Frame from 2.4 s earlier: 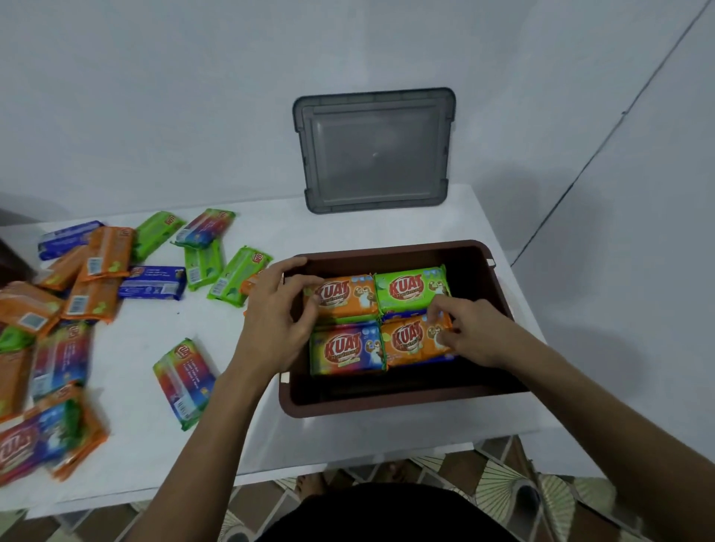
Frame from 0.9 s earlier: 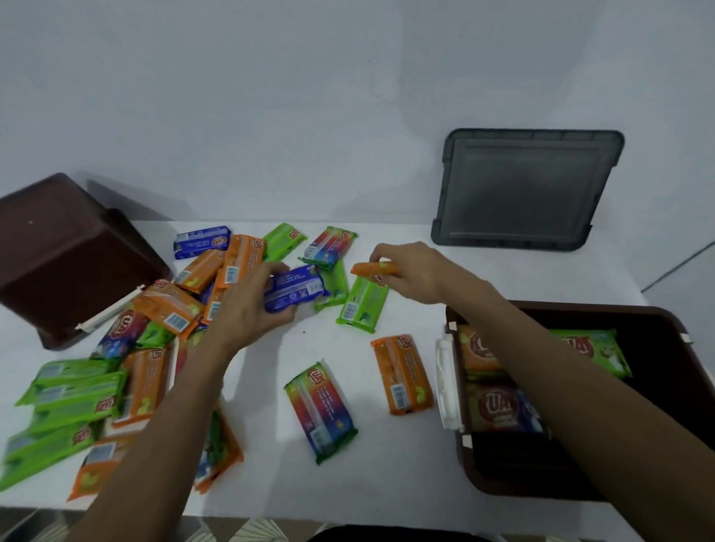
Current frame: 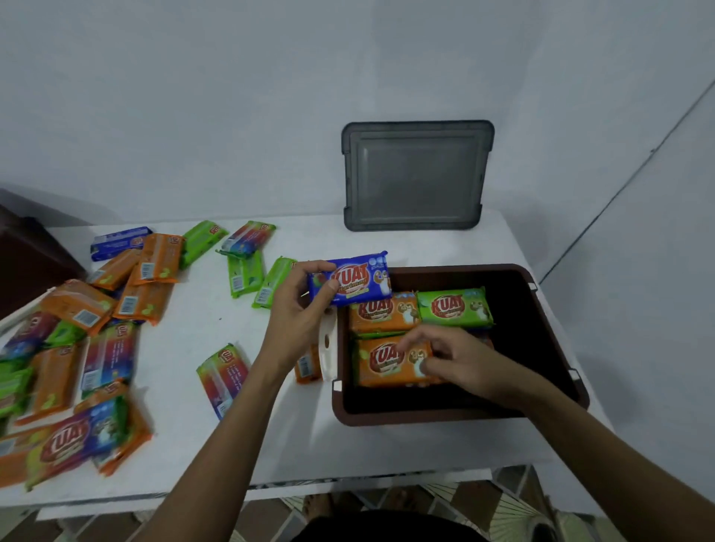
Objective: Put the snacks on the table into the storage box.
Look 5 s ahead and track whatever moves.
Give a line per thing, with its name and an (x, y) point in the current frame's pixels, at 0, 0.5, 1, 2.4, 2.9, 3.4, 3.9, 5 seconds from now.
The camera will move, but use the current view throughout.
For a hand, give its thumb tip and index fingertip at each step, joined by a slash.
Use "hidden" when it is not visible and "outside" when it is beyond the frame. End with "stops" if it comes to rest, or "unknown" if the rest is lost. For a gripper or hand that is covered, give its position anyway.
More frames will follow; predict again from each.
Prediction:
blue snack packet: (351, 279) (375, 287) (479, 342) (463, 354) (463, 354) (463, 354) (463, 354) hidden
green snack packet: (275, 282) (275, 282) (275, 282) (277, 289) (306, 227) (416, 316) (389, 353) (387, 354)
orange snack packet: (159, 258) (159, 258) (159, 258) (162, 248) (210, 232) (332, 279) (343, 285) (459, 350)
left hand: (332, 282)/(331, 268) (356, 287)/(354, 270) (374, 300)/(374, 273) (177, 263)/(151, 246) (228, 242)/(198, 198) (332, 297)/(313, 267) (348, 303)/(327, 266) (369, 316)/(370, 305)
right hand: (419, 363)/(400, 355) (428, 318)/(419, 312) (502, 342)/(496, 331) (264, 305)/(270, 264) (315, 215)/(298, 202) (440, 311)/(421, 302) (416, 352)/(403, 326) (478, 344)/(467, 324)

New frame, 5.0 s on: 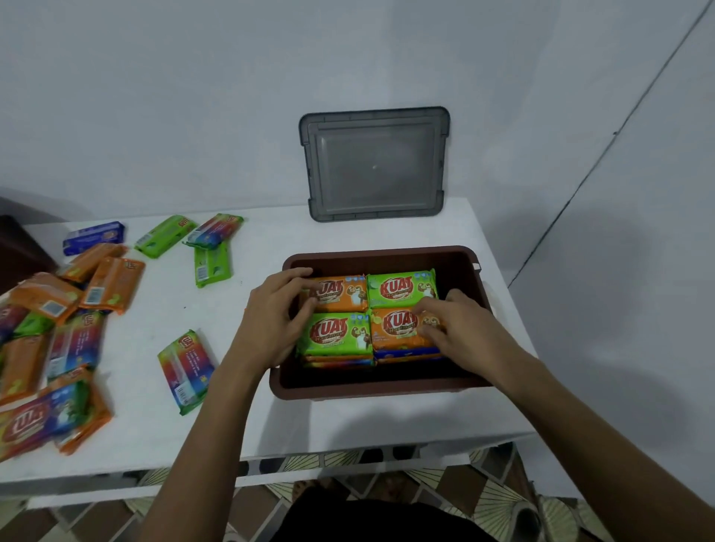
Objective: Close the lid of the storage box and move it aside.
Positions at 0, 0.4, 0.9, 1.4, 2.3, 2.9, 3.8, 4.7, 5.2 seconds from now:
gray plastic lid: (375, 164) (375, 164) (376, 165) (384, 164) (390, 305) (383, 320) (382, 319) (386, 247) (384, 202)
brown storage box: (382, 324) (382, 324) (382, 324) (382, 324) (382, 324) hidden hidden (397, 294) (392, 228)
left hand: (313, 298)/(317, 288) (303, 250)/(309, 242) (313, 172)/(296, 166) (285, 155)/(304, 163) (302, 278)/(297, 236) (294, 296)/(277, 267) (319, 325)/(287, 281) (331, 232)/(307, 209) (334, 173)/(317, 158)
right hand: (418, 322)/(412, 305) (419, 242)/(416, 229) (429, 146)/(452, 142) (481, 142)/(450, 156) (487, 293)/(472, 251) (485, 307)/(468, 274) (484, 315)/(494, 277) (462, 224)/(464, 199) (444, 170)/(449, 153)

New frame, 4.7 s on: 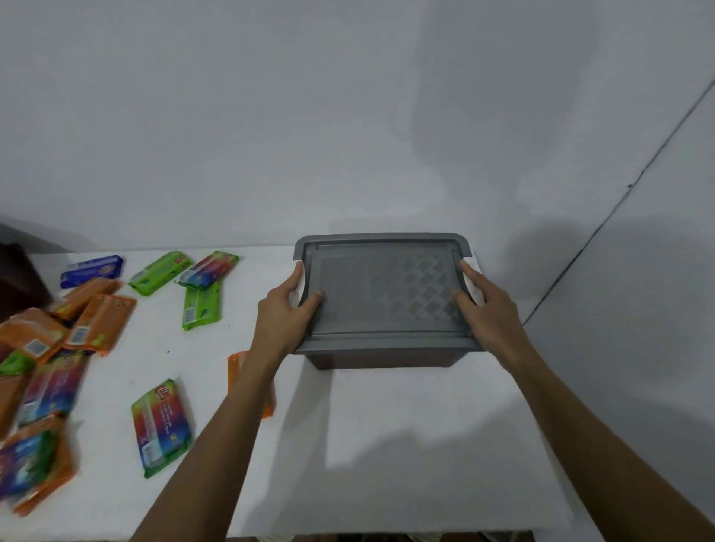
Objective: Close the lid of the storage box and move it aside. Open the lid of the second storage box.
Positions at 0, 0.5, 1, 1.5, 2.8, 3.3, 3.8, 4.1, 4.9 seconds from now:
gray plastic lid: (385, 291) (387, 237) (387, 229) (415, 220) stops
brown storage box: (385, 356) (388, 297) (390, 286) (452, 272) stops
brown storage box: (19, 282) (19, 282) (19, 282) (19, 282) outside (47, 212) (201, 287) (214, 357) (255, 389)
gray plastic lid: hidden hidden hidden hidden hidden hidden (144, 228) (178, 277) (227, 352)
left hand: (318, 287)/(296, 260) (329, 221)/(314, 204) (315, 234)/(303, 222) (91, 246)/(85, 247) outside outside outside/(27, 232) (42, 322)/(78, 282) (96, 318)/(88, 304)
right hand: (458, 286)/(462, 258) (444, 223)/(450, 204) (439, 227)/(449, 225) (220, 225)/(235, 207) outside (31, 174)/(12, 201) (218, 183)/(228, 198) (231, 230)/(248, 211) (271, 280)/(262, 261)

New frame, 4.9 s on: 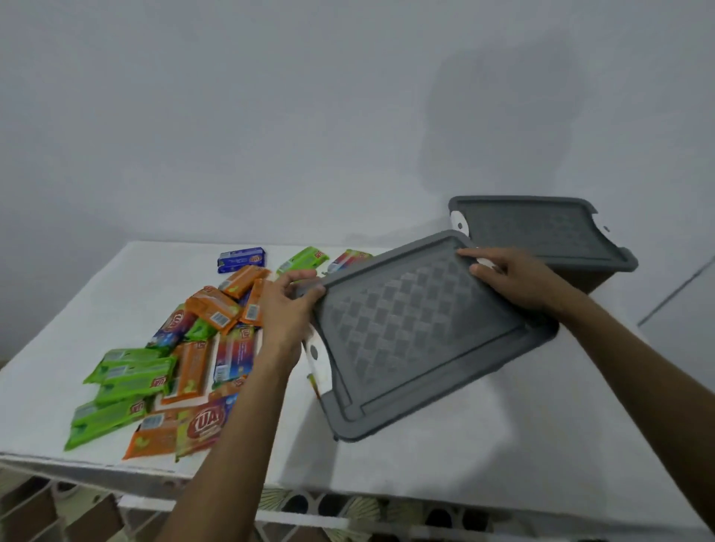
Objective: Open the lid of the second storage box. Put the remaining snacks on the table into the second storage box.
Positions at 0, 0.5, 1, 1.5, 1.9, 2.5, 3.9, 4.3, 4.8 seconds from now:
brown storage box: (430, 369) (597, 397) (387, 384) (433, 394) (451, 434) (451, 434) (451, 434) (451, 369) (460, 372)
gray plastic lid: (419, 330) (591, 363) (384, 350) (433, 350) (446, 354) (451, 360) (476, 258) stops
left hand: (320, 289)/(316, 276) (478, 339)/(465, 305) (310, 327)/(306, 297) (352, 322)/(340, 284) (343, 328)/(349, 316) (361, 340)/(349, 329) (405, 266)/(398, 262) (371, 303)/(366, 289) (373, 317)/(367, 292)
right hand: (473, 266)/(457, 251) (656, 315)/(641, 297) (464, 321)/(461, 298) (514, 324)/(511, 301) (559, 340)/(550, 325) (551, 346)/(550, 351) (534, 282)/(545, 264) (528, 302)/(535, 283) (528, 325)/(531, 300)

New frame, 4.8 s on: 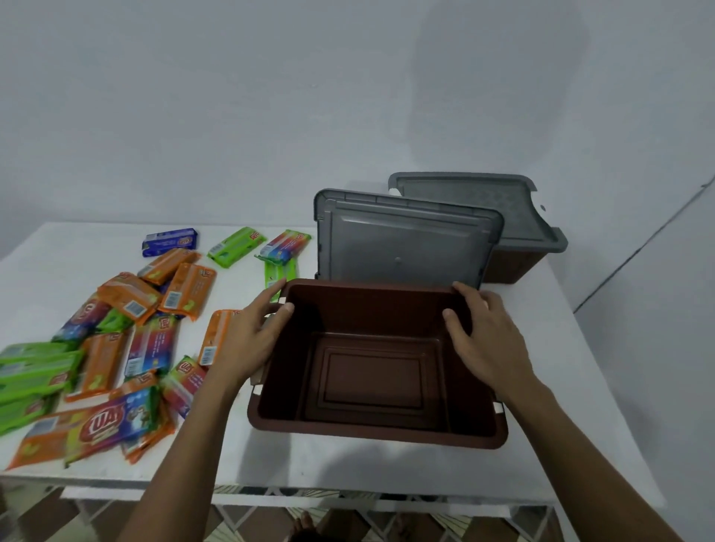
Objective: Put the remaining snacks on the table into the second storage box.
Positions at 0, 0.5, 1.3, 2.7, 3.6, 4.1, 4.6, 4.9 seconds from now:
rainbow snack packet: (284, 246) (284, 246) (276, 218) (336, 349) stops
orange snack packet: (188, 289) (192, 274) (181, 243) (354, 295) (390, 346) stops
orange snack packet: (218, 338) (218, 338) (218, 338) (218, 338) (218, 338) (218, 338) (209, 332) (212, 292)
rainbow snack packet: (112, 422) (112, 422) (112, 422) (112, 422) (112, 422) (129, 413) (126, 412) (130, 347)
left hand: (289, 306)/(286, 278) (193, 283)/(187, 273) (205, 255)/(186, 218) (340, 317)/(342, 273) (294, 308)/(299, 295) (134, 406)/(146, 375) (120, 440)/(135, 377) (124, 374)/(133, 318)
right hand: (449, 311)/(456, 285) (262, 258)/(260, 240) (281, 219)/(269, 205) (379, 302)/(374, 281) (394, 347)/(399, 332) (195, 330)/(189, 307) (183, 363)/(199, 342) (222, 290)/(209, 279)

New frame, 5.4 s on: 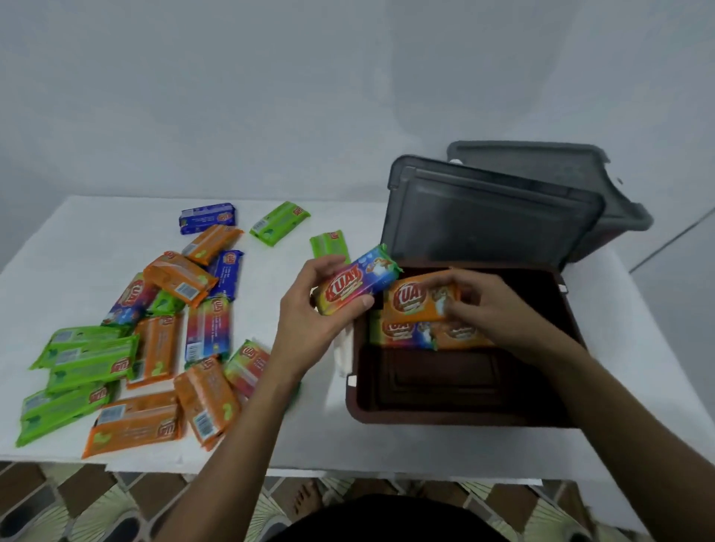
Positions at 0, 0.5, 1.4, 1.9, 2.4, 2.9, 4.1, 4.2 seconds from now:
orange snack packet: (421, 300) (405, 325) stops
rainbow snack packet: (356, 282) (380, 284) (476, 323) stops
green snack packet: (330, 246) (330, 246) (330, 246) (330, 246) (327, 255) (313, 219) (414, 321) (414, 321)
orange snack packet: (180, 277) (180, 277) (180, 277) (180, 277) (192, 282) (199, 250) (402, 265) (425, 273)
left hand: (370, 301)/(346, 262) (387, 307)/(361, 263) (376, 296)/(376, 278) (275, 287)/(275, 274) (195, 256)/(169, 255) (216, 257)/(195, 232) (396, 281)/(380, 256) (423, 291)/(409, 265)
right hand: (442, 308)/(423, 293) (425, 318)/(414, 299) (473, 329)/(479, 304) (343, 236)/(343, 229) (308, 281)/(311, 260) (327, 217)/(315, 211) (440, 273)/(439, 264) (450, 286)/(448, 267)

